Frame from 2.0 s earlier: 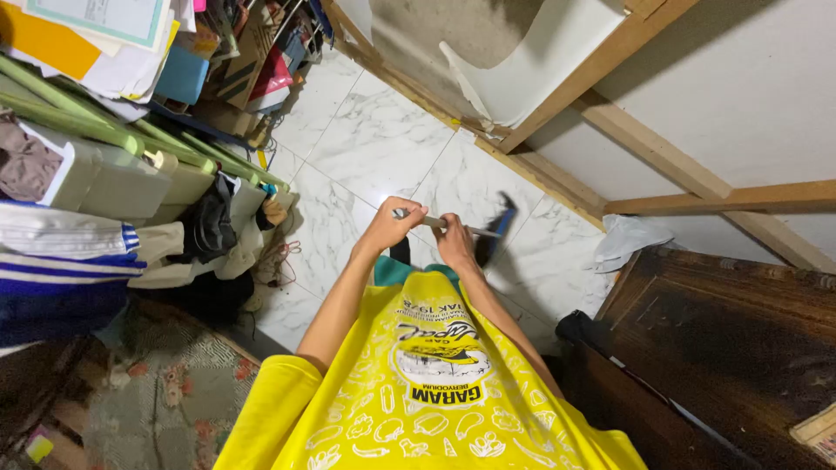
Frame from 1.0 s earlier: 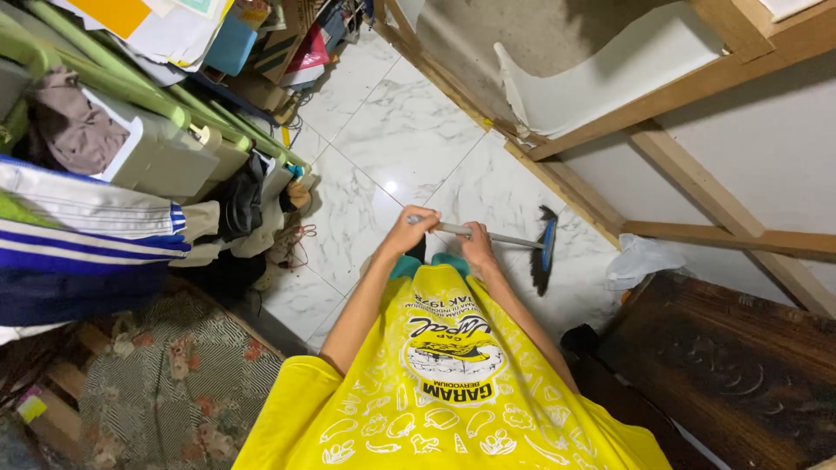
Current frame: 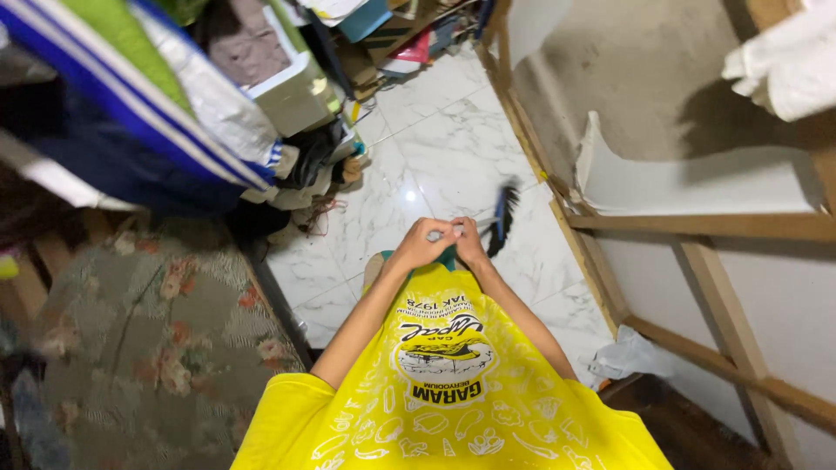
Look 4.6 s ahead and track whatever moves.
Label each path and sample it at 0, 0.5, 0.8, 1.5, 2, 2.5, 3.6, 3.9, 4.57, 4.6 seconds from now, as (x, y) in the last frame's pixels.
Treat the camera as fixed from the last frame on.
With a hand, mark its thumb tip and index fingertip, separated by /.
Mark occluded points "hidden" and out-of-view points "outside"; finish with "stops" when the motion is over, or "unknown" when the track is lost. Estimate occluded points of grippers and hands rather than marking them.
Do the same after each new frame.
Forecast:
broom with blue head and grey handle: (489, 226) (466, 189) (451, 171) (450, 120) (420, 106) (389, 132) (410, 112) (433, 75) (446, 72) (449, 72)
left hand: (458, 234)/(447, 238) (413, 210)/(410, 223) (410, 184)/(408, 191) (415, 149)/(408, 162) (387, 137)/(386, 139) (374, 184)/(371, 186) (371, 133)/(374, 143) (415, 121)/(412, 129) (363, 156)/(355, 137) (361, 155)/(354, 139)
right hand: (452, 231)/(453, 222) (433, 210)/(432, 201) (423, 195)/(421, 183) (432, 163)/(431, 141) (410, 150)/(407, 135) (398, 186)/(387, 161) (398, 154)/(390, 144) (434, 126)/(424, 111) (449, 104)/(446, 89) (455, 101)/(455, 88)

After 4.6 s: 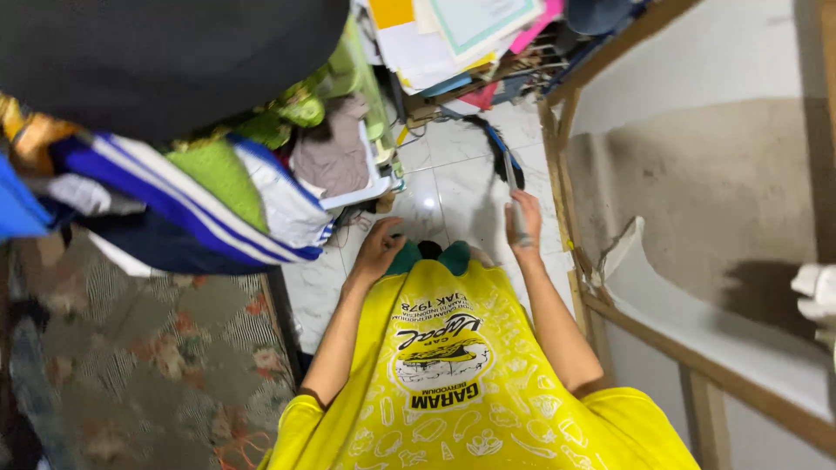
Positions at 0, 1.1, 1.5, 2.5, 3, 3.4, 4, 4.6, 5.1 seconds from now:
broom with blue head and grey handle: (509, 176) (512, 278) (524, 289) (521, 342) (521, 326) (551, 382) (535, 360) (538, 390) outside
left hand: (403, 241)/(400, 221) (457, 291)/(477, 283) (491, 316)/(516, 307) (497, 353)/(503, 353) (493, 339)/(504, 336) (514, 390)/(523, 387) (502, 365)/(510, 365) (503, 400)/(510, 395) outside
right hand: (507, 205)/(510, 193) (513, 390)/(511, 376) (537, 385)/(530, 369) (547, 453)/(535, 453) (552, 452)/(536, 454) outside outside outside outside

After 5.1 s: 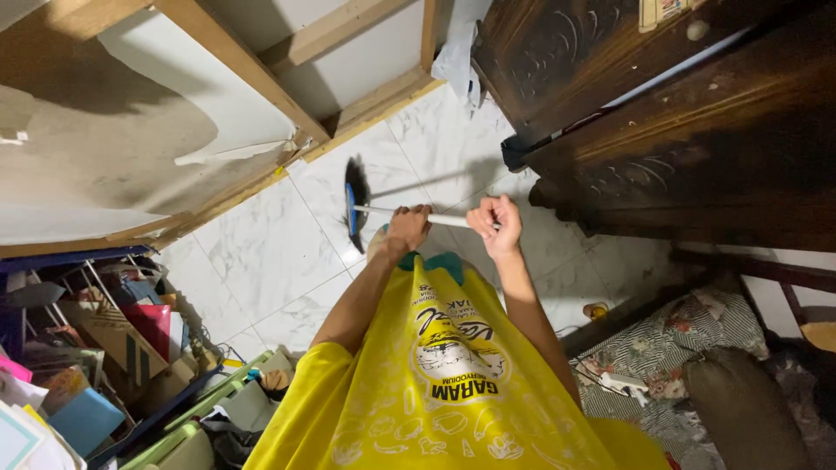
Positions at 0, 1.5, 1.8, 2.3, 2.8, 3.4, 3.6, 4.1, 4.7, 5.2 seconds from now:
broom with blue head and grey handle: (383, 211) (415, 163) (396, 176) (412, 174) (423, 159) (408, 163) (433, 155) (387, 187) (394, 183) (403, 182)
left hand: (428, 225)/(426, 216) (454, 176)/(454, 168) (441, 185)/(436, 178) (454, 192)/(453, 181) (458, 181)/(457, 176) (447, 181)/(447, 174) (479, 173)/(474, 169) (427, 192)/(423, 189) (445, 181)/(437, 180) (452, 185)/(446, 177)
right hand: (506, 194)/(492, 224) (509, 117)/(520, 142) (506, 116)/(512, 137) (519, 124)/(524, 153) (521, 115)/(529, 143) (515, 118)/(522, 143) (543, 114)/(551, 142) (480, 132)/(494, 155) (500, 105)/(511, 132) (494, 116)/(508, 143)

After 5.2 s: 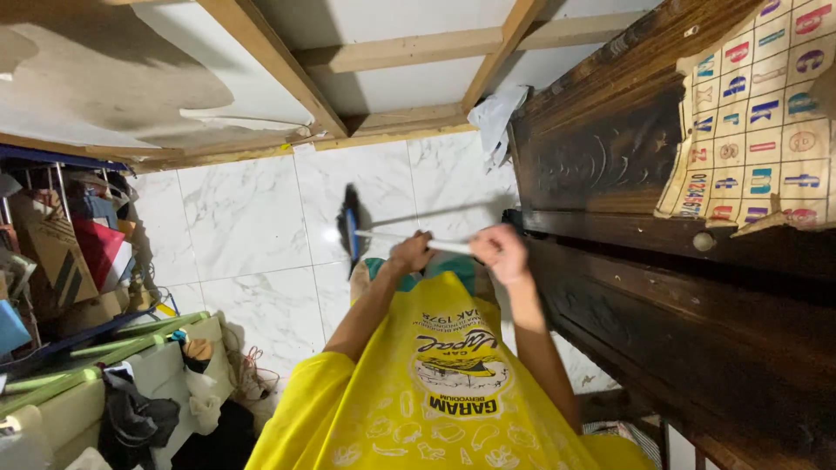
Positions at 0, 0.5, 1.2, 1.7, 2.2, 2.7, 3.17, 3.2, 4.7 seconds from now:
broom with blue head and grey handle: (387, 238) (343, 252) (351, 237) (409, 222) (421, 218) (402, 204) (469, 217) (470, 216) (394, 235)
left hand: (435, 252)/(433, 240) (398, 256)/(390, 250) (401, 252)/(396, 245) (458, 244)/(454, 235) (455, 247)/(458, 238) (432, 234)/(434, 224) (496, 245)/(494, 237) (499, 245)/(498, 237) (441, 243)/(435, 232)
right hand: (491, 229)/(494, 256) (446, 228)/(455, 253) (460, 236)/(466, 261) (565, 227)/(548, 256) (540, 240)/(528, 268) (515, 244)/(514, 256) (607, 247)/(582, 271) (615, 247)/(589, 271) (505, 213)/(506, 243)

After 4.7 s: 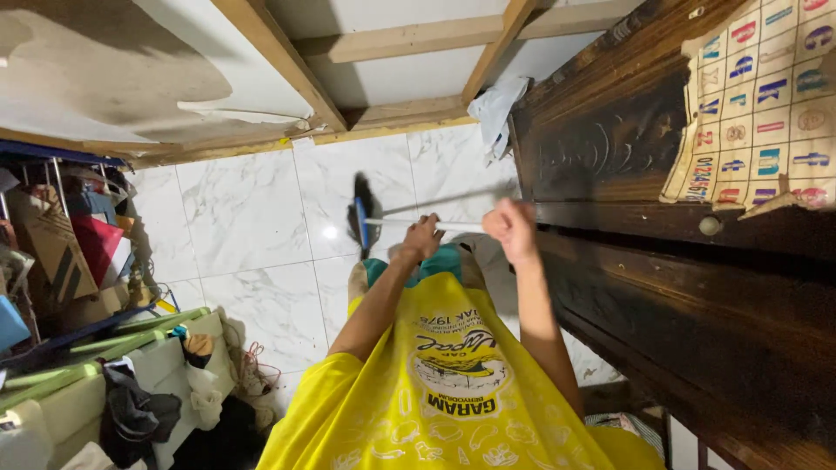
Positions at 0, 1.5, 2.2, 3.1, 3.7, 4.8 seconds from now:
broom with blue head and grey handle: (397, 223) (416, 229) (418, 224) (456, 243) (387, 265) (385, 252)
left hand: (443, 232)/(438, 221) (472, 244)/(462, 239) (455, 247)/(449, 236) (483, 251)/(480, 239) (427, 265)/(422, 259) (425, 256)/(423, 245)
right hand: (510, 198)/(511, 229) (575, 223)/(561, 252) (554, 239)/(540, 265) (574, 231)/(581, 255) (513, 240)/(521, 260) (475, 240)/(485, 264)

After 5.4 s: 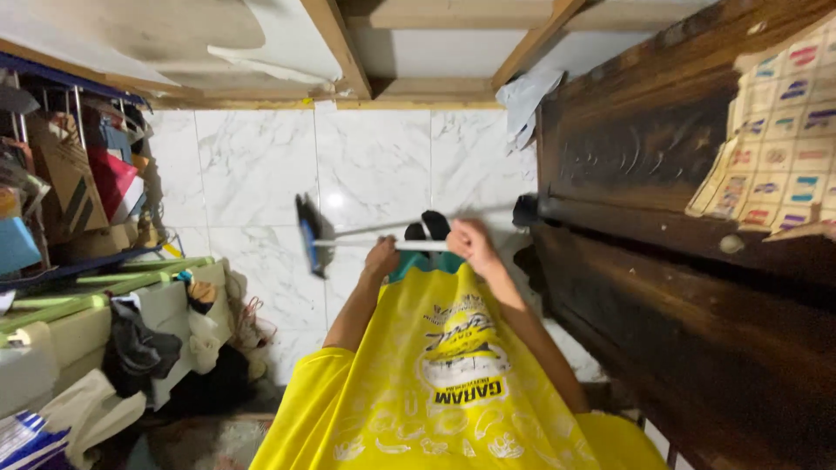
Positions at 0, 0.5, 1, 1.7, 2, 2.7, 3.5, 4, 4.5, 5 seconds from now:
broom with blue head and grey handle: (355, 243) (403, 205) (384, 222) (365, 206) (413, 198) (354, 202) (309, 198) (330, 188) (384, 194) (381, 202)
left hand: (398, 249)/(395, 238) (459, 223)/(455, 212) (420, 236)/(423, 224) (411, 224)/(414, 215) (454, 218)/(447, 209) (413, 221)/(401, 209) (358, 214)/(357, 204) (379, 207)/(374, 195) (426, 217)/(426, 208) (421, 221)/(415, 211)
right hand: (459, 220)/(469, 241) (563, 200)/(552, 233) (473, 208)/(480, 236) (478, 203)/(479, 229) (505, 197)/(505, 226) (453, 198)/(455, 226) (376, 200)/(386, 226) (421, 190)/(418, 218) (495, 209)/(482, 237) (492, 212)/(490, 239)

